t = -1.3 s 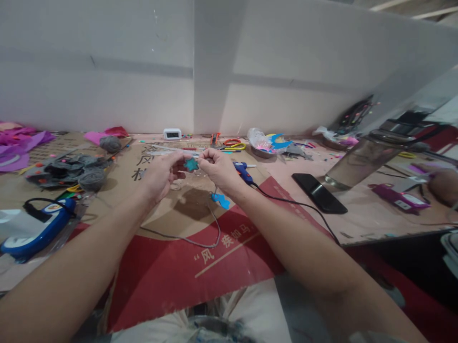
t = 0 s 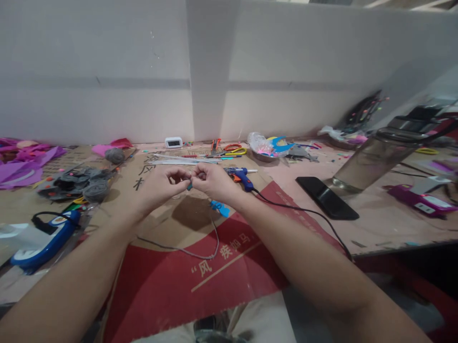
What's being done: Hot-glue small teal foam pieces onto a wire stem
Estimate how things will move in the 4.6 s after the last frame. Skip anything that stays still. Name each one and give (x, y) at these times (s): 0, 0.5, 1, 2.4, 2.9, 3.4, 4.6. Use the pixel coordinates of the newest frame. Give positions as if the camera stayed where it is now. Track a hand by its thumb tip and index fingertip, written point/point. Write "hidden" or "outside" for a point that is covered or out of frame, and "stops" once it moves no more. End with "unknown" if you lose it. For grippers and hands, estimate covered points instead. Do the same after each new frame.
teal foam bud on a grey wire stem: (189, 186) (191, 182) (187, 180) hidden (178, 171) stops
blue hot glue gun: (240, 175) (240, 175) (240, 175) (240, 175) (240, 175) hidden (209, 172)

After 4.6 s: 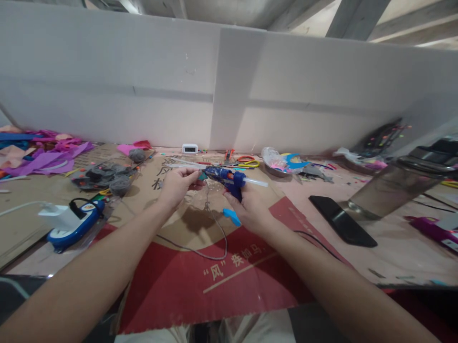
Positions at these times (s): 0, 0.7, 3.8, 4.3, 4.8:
teal foam bud on a grey wire stem: (202, 176) (202, 177) (206, 187) stops
blue hot glue gun: (229, 178) (229, 179) (244, 195) stops
translucent brown water bottle with black lid: (392, 188) (392, 188) (239, 113) (222, 127) (222, 132)
left hand: (204, 171)/(201, 174) (204, 171)/(202, 175) (208, 182)/(205, 185) (206, 185)/(205, 188) (204, 184)/(204, 187)
right hand: (226, 191)/(223, 182) (226, 191)/(222, 182) (227, 124)/(240, 119) (214, 135)/(224, 131) (212, 140)/(224, 134)

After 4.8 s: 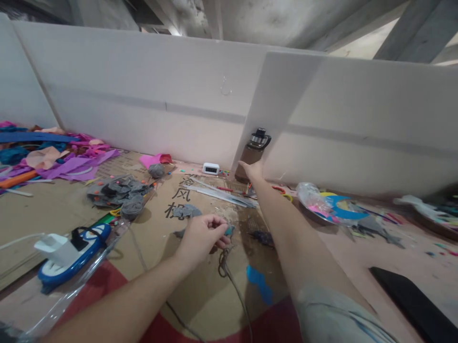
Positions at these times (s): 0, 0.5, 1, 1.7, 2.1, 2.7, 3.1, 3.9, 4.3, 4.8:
teal foam bud on a grey wire stem: (229, 232) (224, 222) (231, 223) (242, 232) (243, 235) (246, 241) (240, 238) (245, 238) (249, 237) (248, 243)
left hand: (229, 225)/(228, 229) (226, 217)/(222, 219) (229, 220)/(230, 222) (242, 229)/(241, 229) (245, 234)/(242, 225) (246, 236)/(247, 236) (242, 230)/(238, 232) (246, 232)/(242, 234) (250, 233)/(248, 234) (252, 236)/(248, 238)
right hand: (239, 161)/(254, 156) (256, 166)/(263, 161) (228, 234)/(241, 209) (248, 229)/(246, 230) (251, 227)/(249, 233) (250, 226)/(250, 239) (246, 229)/(243, 242) (247, 228)/(248, 245) (250, 227)/(255, 237) (251, 229)/(256, 244)

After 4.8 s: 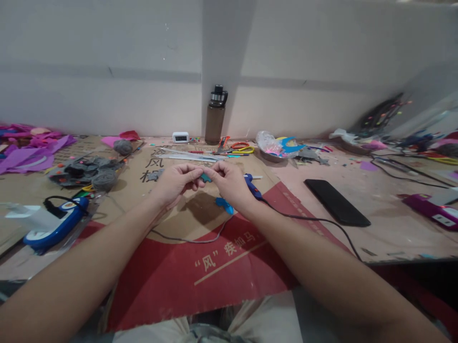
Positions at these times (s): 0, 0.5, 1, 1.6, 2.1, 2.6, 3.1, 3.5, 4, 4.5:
teal foam bud on a grey wire stem: (205, 177) (201, 171) (198, 169) (190, 162) stops
blue hot glue gun: (249, 181) (249, 181) (249, 181) (249, 181) (238, 168) (216, 150) (214, 165) (213, 166) (213, 166) (227, 158)
left hand: (205, 170)/(205, 175) (203, 166)/(200, 170) (197, 163)/(196, 167) (187, 156)/(185, 160) (186, 158)/(186, 161) stops
right hand: (205, 167)/(212, 177) (208, 172)/(208, 172) (201, 178)/(196, 179) (222, 165)/(221, 167) (243, 183)/(244, 181) (216, 170)/(212, 161) (215, 179)/(212, 172) (214, 181)/(212, 174) (215, 181)/(213, 174) (224, 176)/(224, 170)

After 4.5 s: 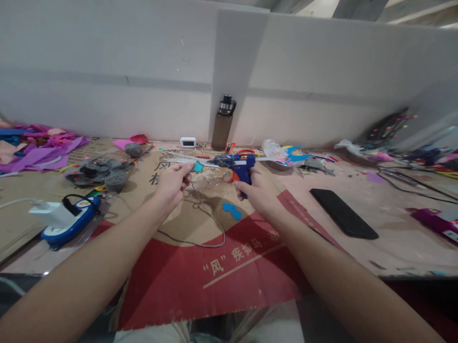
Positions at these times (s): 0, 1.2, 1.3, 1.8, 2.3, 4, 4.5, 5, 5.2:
teal foam bud on a grey wire stem: (198, 168) (205, 166) (206, 166) (209, 168) (210, 171) (179, 160) (173, 156) (179, 158) (180, 160)
blue hot glue gun: (239, 164) (252, 183) stops
left hand: (196, 163)/(194, 168) (204, 162)/(204, 162) (204, 163)/(204, 164) (208, 164)/(207, 166) (211, 166)/(212, 169) (177, 157)/(176, 162) (171, 154)/(168, 160) (177, 156)/(175, 163) (179, 155)/(177, 162)
right hand: (234, 181)/(233, 175) (209, 169)/(211, 165) (209, 169)/(209, 171) (212, 167)/(214, 174) (214, 168)/(219, 171) (201, 189)/(199, 194) (218, 256)/(199, 215) (247, 312)/(232, 294) (246, 178)/(260, 194)

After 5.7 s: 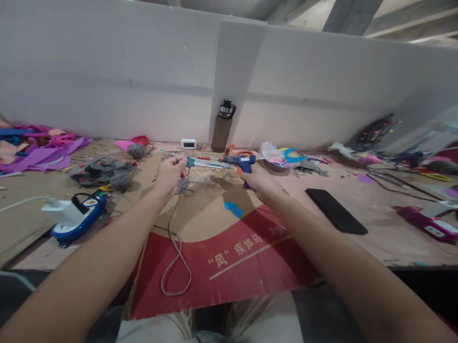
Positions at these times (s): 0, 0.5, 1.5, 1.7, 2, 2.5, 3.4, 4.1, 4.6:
teal foam bud on a grey wire stem: (190, 163) (200, 167) (200, 167) (201, 167) (201, 168) (201, 167) (201, 167) (201, 170) (197, 166)
blue hot glue gun: (242, 162) (227, 168) (225, 171) (225, 171) (224, 172) (226, 171) (225, 170) (237, 166) (245, 163)
left hand: (189, 158)/(188, 164) (198, 164)/(196, 167) (199, 163)/(198, 166) (199, 163)/(198, 166) (199, 163)/(198, 166) (199, 163)/(198, 166) (200, 164)/(198, 167) (201, 166)/(201, 169) (196, 163)/(195, 166)
right hand: (237, 174)/(239, 172) (223, 182)/(221, 172) stops

